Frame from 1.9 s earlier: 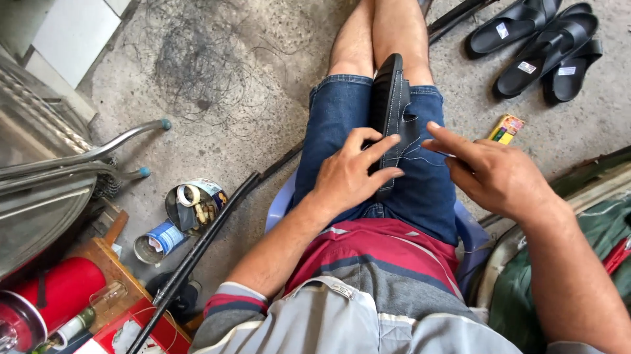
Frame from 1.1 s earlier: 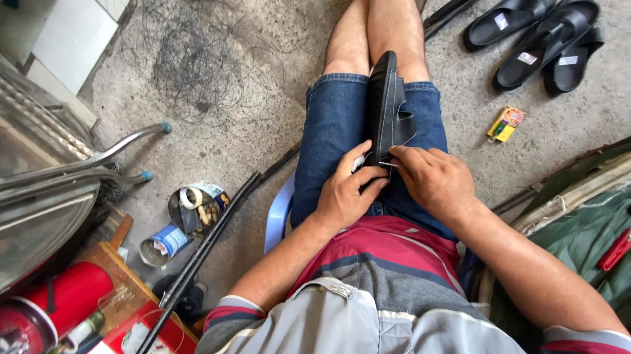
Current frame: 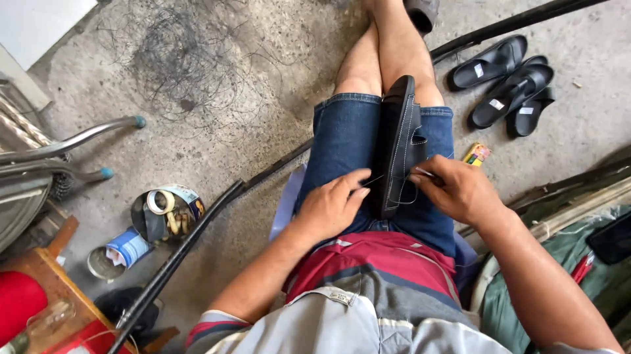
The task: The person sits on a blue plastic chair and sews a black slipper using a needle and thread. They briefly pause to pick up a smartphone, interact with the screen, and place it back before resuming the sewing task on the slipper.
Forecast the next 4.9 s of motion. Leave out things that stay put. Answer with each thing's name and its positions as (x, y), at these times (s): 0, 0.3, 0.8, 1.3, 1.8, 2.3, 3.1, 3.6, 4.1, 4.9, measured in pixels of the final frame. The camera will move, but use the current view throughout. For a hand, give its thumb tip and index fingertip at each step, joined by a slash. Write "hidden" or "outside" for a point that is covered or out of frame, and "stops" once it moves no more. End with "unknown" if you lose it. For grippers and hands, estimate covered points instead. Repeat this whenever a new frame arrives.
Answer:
black slipper with white stitching: (398, 145) (409, 146) (411, 146) (417, 146) (410, 142) (411, 140) (406, 133) (408, 143) (412, 140) (421, 139)
metal sewing needle (awl): (426, 174) (436, 165) (434, 166) (424, 176) hidden hidden (396, 168) (403, 168) (402, 167) (463, 168)
thin sewing thread: (406, 195) (393, 180) (376, 179) (361, 178) (349, 184) (336, 190) (331, 192) (382, 185) (395, 168) (444, 173)
left hand: (365, 190)/(371, 171) (371, 212)/(374, 226) (386, 190)/(396, 175) (319, 160)/(311, 145) (400, 197)/(396, 172) (400, 194)/(400, 174) (401, 198)/(402, 174) (365, 197)/(369, 195) (392, 179)/(389, 161) (426, 187)/(431, 158)
right hand: (413, 180)/(416, 169) (417, 170)/(416, 161) (415, 170)/(415, 163) (451, 191)/(429, 175) (431, 180)/(412, 172) (429, 185)/(410, 173) (415, 170)/(410, 166) (423, 177)/(410, 163) (421, 178)/(413, 163) (473, 180)/(460, 140)

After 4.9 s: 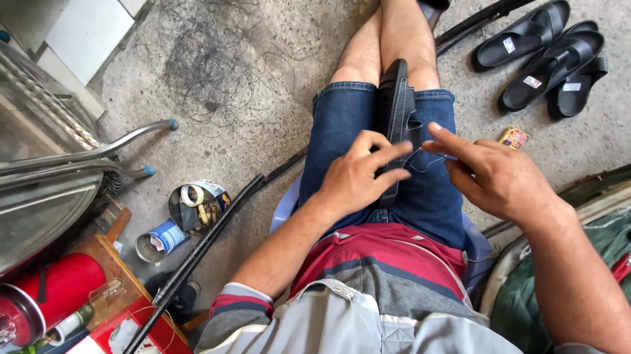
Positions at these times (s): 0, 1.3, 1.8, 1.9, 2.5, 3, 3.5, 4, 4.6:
metal sewing needle (awl): (441, 154) (400, 168) (406, 164) (407, 163) (414, 158) (412, 152) (390, 155) hidden hidden
thin sewing thread: (421, 160) (392, 172) (409, 173) (412, 163) (388, 161) (367, 159) hidden hidden (324, 169)
left hand: (404, 176)/(407, 145) (385, 181)/(387, 178) (376, 187)/(383, 165) (364, 178)/(372, 158) (378, 186)/(376, 143) (330, 173)/(346, 161) (384, 175)/(376, 132) (380, 173)/(379, 155) (385, 177)/(382, 159)
right hand: (454, 167)/(434, 125) (404, 176)/(408, 166) (581, 94)/(596, 72) (479, 146)/(464, 118) (401, 157)/(401, 147) (413, 180)/(408, 145) (416, 166)/(398, 155) (418, 165)/(395, 154) (409, 161)/(394, 155)

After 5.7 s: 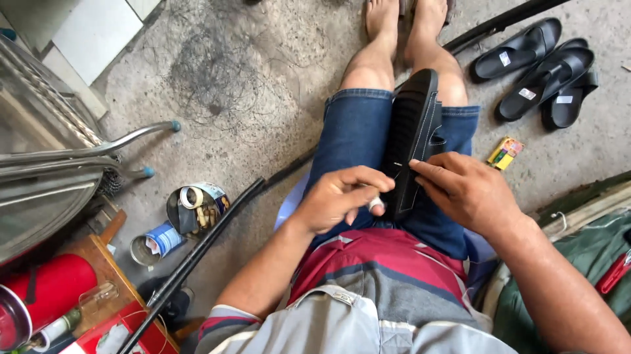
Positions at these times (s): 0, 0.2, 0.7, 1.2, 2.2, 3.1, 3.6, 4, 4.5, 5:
metal sewing needle (awl): (400, 164) (399, 164) hidden hidden hidden (433, 169) (435, 170) (416, 167) hidden hidden
thin sewing thread: (379, 164) (388, 164) (416, 170) (448, 177) (414, 177) (394, 168) (369, 167) (355, 167) (348, 169) (340, 170)
left hand: (378, 191)/(387, 186) (379, 172)/(376, 156) (381, 186)/(416, 155) (427, 188)/(422, 135) (395, 194)/(399, 189) (345, 168)/(363, 166) (379, 177)/(390, 162) (298, 136)/(286, 121) (399, 185)/(395, 164) (401, 185)/(401, 165)
right hand: (421, 179)/(412, 162) (419, 179)/(415, 161) (452, 208)/(425, 173) (476, 205)/(443, 176) (411, 199)/(411, 195) (416, 166)/(419, 160) (416, 171)/(417, 162) (446, 183)/(422, 164) (434, 177)/(416, 165) (435, 180)/(416, 165)

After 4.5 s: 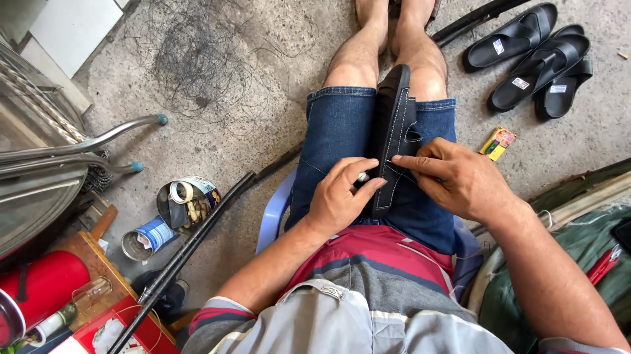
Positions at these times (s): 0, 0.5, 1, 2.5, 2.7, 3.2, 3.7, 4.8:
black slipper with white stitching: (392, 138) (394, 135) (394, 129) (392, 129) (392, 129) (390, 123) (391, 129) (393, 139)
thin sewing thread: (329, 166) (321, 167) (314, 169) (319, 177) (318, 178) (318, 176) (312, 175) (426, 178)
left hand: (381, 182)/(377, 161) (382, 182)/(381, 163) (386, 186)/(382, 164) (387, 198)/(374, 164) (387, 198)/(374, 165) (387, 195)/(374, 164) (379, 190)/(379, 169) (364, 169)/(397, 147)
right hand: (416, 174)/(397, 162) (417, 176)/(398, 161) (411, 164)/(399, 156) (418, 168)/(397, 155) (419, 169)/(395, 156) (407, 160)/(391, 152) (404, 162)/(399, 155) (468, 182)/(446, 142)

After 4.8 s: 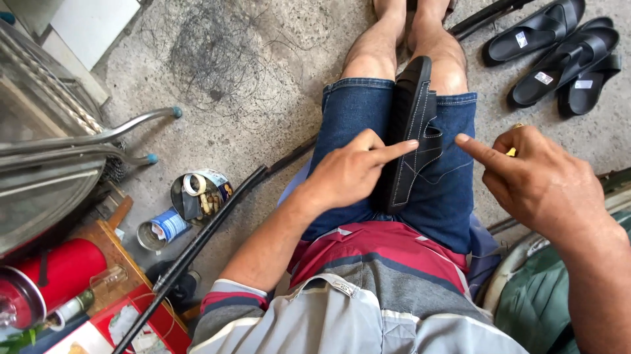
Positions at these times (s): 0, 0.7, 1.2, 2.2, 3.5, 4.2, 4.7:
black slipper with white stitching: (408, 134) (416, 130) (413, 130) (409, 134) (409, 132) (409, 124) (404, 115)
metal sewing needle (awl): hidden (409, 167) (418, 159) (436, 146) hidden hidden (394, 142)
thin sewing thread: (442, 174) (406, 164) (416, 161) hidden hidden (318, 166) (324, 172)
left hand: (378, 164)/(413, 142) (400, 165)/(402, 160) (391, 186)/(396, 182) (395, 181)/(390, 139) (397, 171)/(389, 150) (399, 173)/(395, 152) (400, 174)/(386, 148)
right hand: (485, 178)/(463, 137) (417, 172)/(410, 174) (446, 168)/(440, 168) (415, 147)/(418, 140) (436, 161)/(410, 147) (426, 166)/(409, 146) (410, 143)/(408, 141)

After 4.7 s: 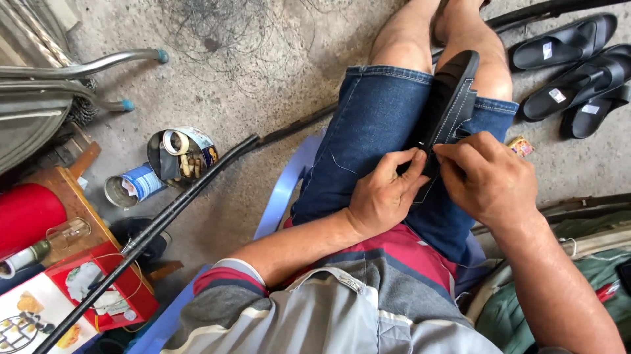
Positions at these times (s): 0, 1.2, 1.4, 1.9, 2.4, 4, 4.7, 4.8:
black slipper with white stitching: (445, 118) (450, 141) (450, 144) (451, 148) (455, 144) (448, 147) (447, 146) (443, 143)
metal sewing needle (awl): (424, 145) (436, 158) (453, 170) (469, 178) (487, 188) hidden (468, 169) (471, 171)
thin sewing thread: (342, 164) (430, 159) (440, 162) (463, 172) (470, 174) hidden hidden hidden
left hand: (423, 180)/(422, 153) (419, 176)/(434, 153) (405, 176)/(470, 142) (414, 171)/(458, 142) (451, 195)/(464, 149) (404, 178)/(420, 164) (423, 181)/(434, 143) (422, 175)/(429, 138)
right hand: (442, 149)/(441, 147) (452, 181)/(454, 158) (454, 184)/(463, 165) (519, 199)/(511, 157) (511, 202)/(500, 169) unknown

